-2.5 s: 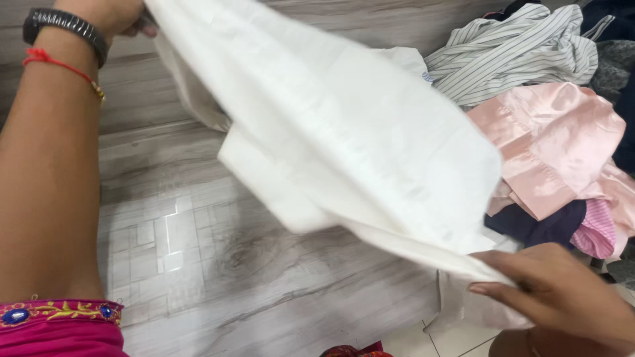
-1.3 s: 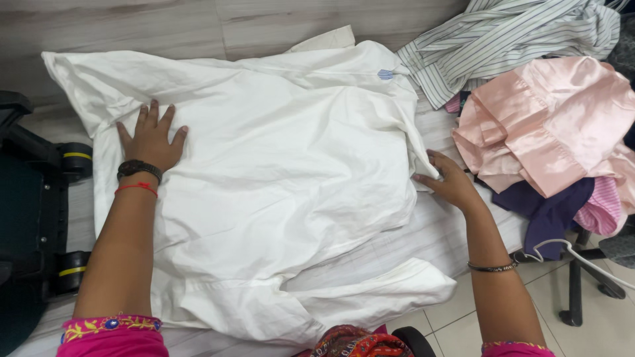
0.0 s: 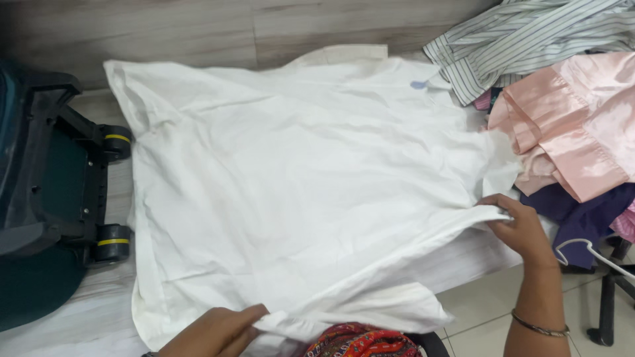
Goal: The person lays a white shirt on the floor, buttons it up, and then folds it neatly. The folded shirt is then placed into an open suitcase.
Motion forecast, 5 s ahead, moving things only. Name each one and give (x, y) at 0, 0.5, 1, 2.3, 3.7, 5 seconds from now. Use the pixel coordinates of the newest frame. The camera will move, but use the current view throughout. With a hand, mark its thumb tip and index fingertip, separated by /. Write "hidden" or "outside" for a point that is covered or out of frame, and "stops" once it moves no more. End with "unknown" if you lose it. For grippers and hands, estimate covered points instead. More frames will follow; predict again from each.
white button-up shirt: (298, 188) (300, 156) (304, 164) (309, 173) (304, 172) (322, 199)
left hand: (247, 328)/(260, 306) (175, 211)/(178, 203) (199, 275)/(166, 254) (150, 246)/(143, 240) (159, 303)/(160, 283) (174, 129)/(141, 111)
right hand: (481, 218)/(475, 201) (477, 136)/(498, 119) (430, 197)/(455, 196) (413, 213)/(406, 206) (501, 183)/(471, 162) (445, 124)/(456, 137)

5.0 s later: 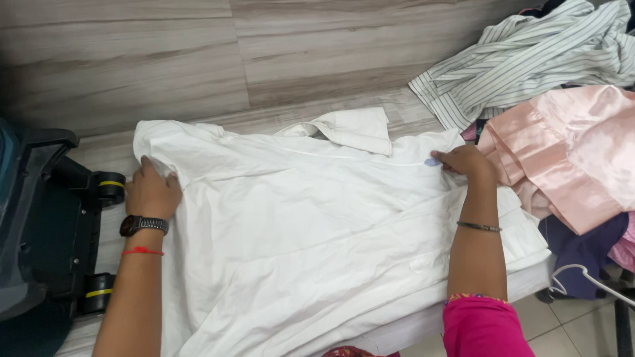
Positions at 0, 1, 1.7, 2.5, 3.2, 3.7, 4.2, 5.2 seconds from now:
white button-up shirt: (317, 233) (312, 226) (304, 227) (305, 221) (305, 223) (309, 240) (312, 225) (318, 217)
left hand: (172, 172)/(140, 157) (161, 161)/(142, 159) (439, 285)/(448, 248) (453, 332)/(472, 302) (374, 245)/(374, 209) (217, 190)/(192, 167) (204, 181)/(185, 159) (133, 128)/(128, 123)
right hand: (434, 154)/(446, 166) (443, 146)/(452, 150) (447, 147)/(454, 150) (443, 121)/(456, 121) (499, 220)/(516, 213) (486, 197)/(494, 193) (463, 117)/(466, 120) (476, 118)/(477, 117)

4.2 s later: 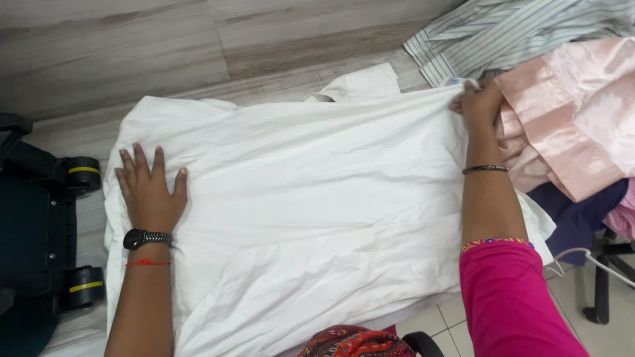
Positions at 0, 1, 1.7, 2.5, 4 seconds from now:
white button-up shirt: (303, 208) (308, 200) (312, 232) (303, 239) (321, 248)
left hand: (181, 168)/(157, 145) (94, 112)/(88, 107) (144, 242)/(125, 236) (113, 248)/(130, 239) (126, 240)/(130, 230)
right hand: (460, 85)/(463, 87) (474, 86)/(476, 85) (460, 137)/(466, 131) (499, 118)/(495, 107) (493, 177)/(508, 167)

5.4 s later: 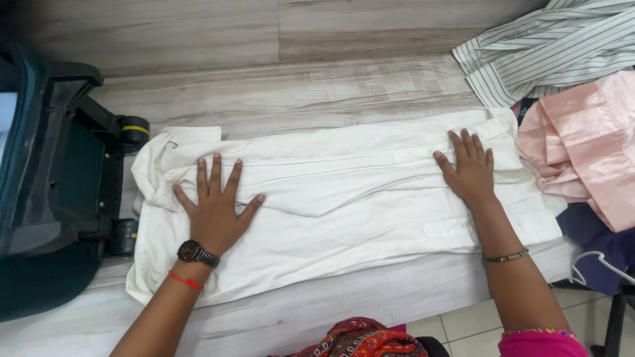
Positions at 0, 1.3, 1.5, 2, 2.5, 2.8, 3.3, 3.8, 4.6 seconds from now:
white button-up shirt: (332, 203) (327, 204) (323, 203) (312, 185) (304, 186) (308, 184) (313, 178) (304, 205) (296, 209)
left hand: (263, 197)/(239, 161) (142, 139)/(136, 148) (188, 130)/(171, 116) (463, 173)/(450, 130) (441, 182)/(429, 142) (448, 167)/(426, 129) (429, 217)/(429, 191) (297, 231)/(291, 197) (317, 126)/(306, 115)
right hand: (437, 155)/(453, 131) (450, 151)/(460, 132) (506, 150)/(507, 139) (488, 219)/(492, 203) (463, 170)/(463, 159) (473, 154)/(469, 141) (411, 148)/(440, 99) (327, 235)/(322, 186) (384, 232)/(384, 220)

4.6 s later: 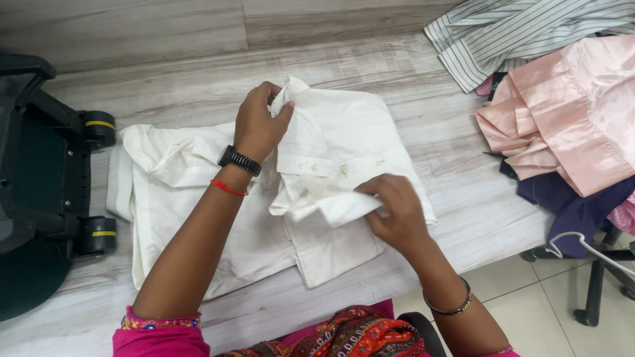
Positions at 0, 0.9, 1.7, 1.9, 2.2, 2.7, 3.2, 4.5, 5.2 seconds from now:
white button-up shirt: (273, 193) (273, 192) (270, 187) (261, 182) (275, 192) (276, 197) (275, 197) (270, 195) (268, 189)
left hand: (289, 109)/(277, 99) (288, 218)/(272, 219) (304, 213)/(294, 206) (300, 187)/(292, 183) (271, 192)/(270, 185) (284, 149)/(265, 149) (257, 163)/(247, 173) (266, 193)/(261, 165) (280, 220)/(278, 218)
right hand: (361, 210)/(359, 197) (326, 265)/(324, 221) (348, 172)/(347, 171) (364, 155)/(363, 155) (310, 263)/(295, 216) (401, 156)/(405, 154) (393, 158)/(403, 149) (288, 208)/(287, 194) (299, 202)/(292, 187)

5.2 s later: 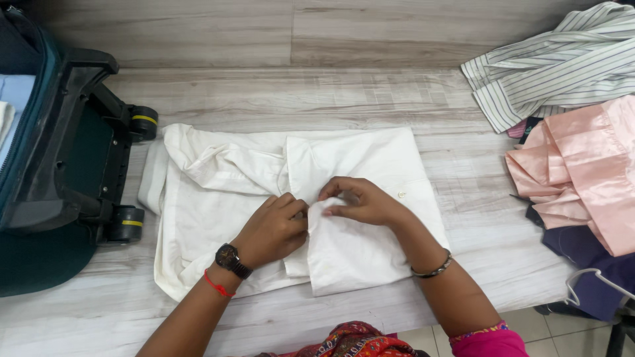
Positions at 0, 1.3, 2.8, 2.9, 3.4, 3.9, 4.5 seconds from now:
white button-up shirt: (296, 203) (292, 207) (253, 205) (249, 208) (255, 198) (249, 176) (251, 178)
left hand: (302, 235)/(301, 233) (269, 130)/(273, 121) (195, 260)/(204, 263) (200, 272)/(197, 283) (213, 231)/(203, 213) (176, 239)/(195, 228) (204, 216)/(207, 204)
right hand: (325, 220)/(319, 204) (399, 132)/(403, 123) (278, 182)/(282, 149) (269, 157)/(280, 132) (250, 132)/(262, 117) (353, 165)/(336, 162) (327, 151)/(329, 153)

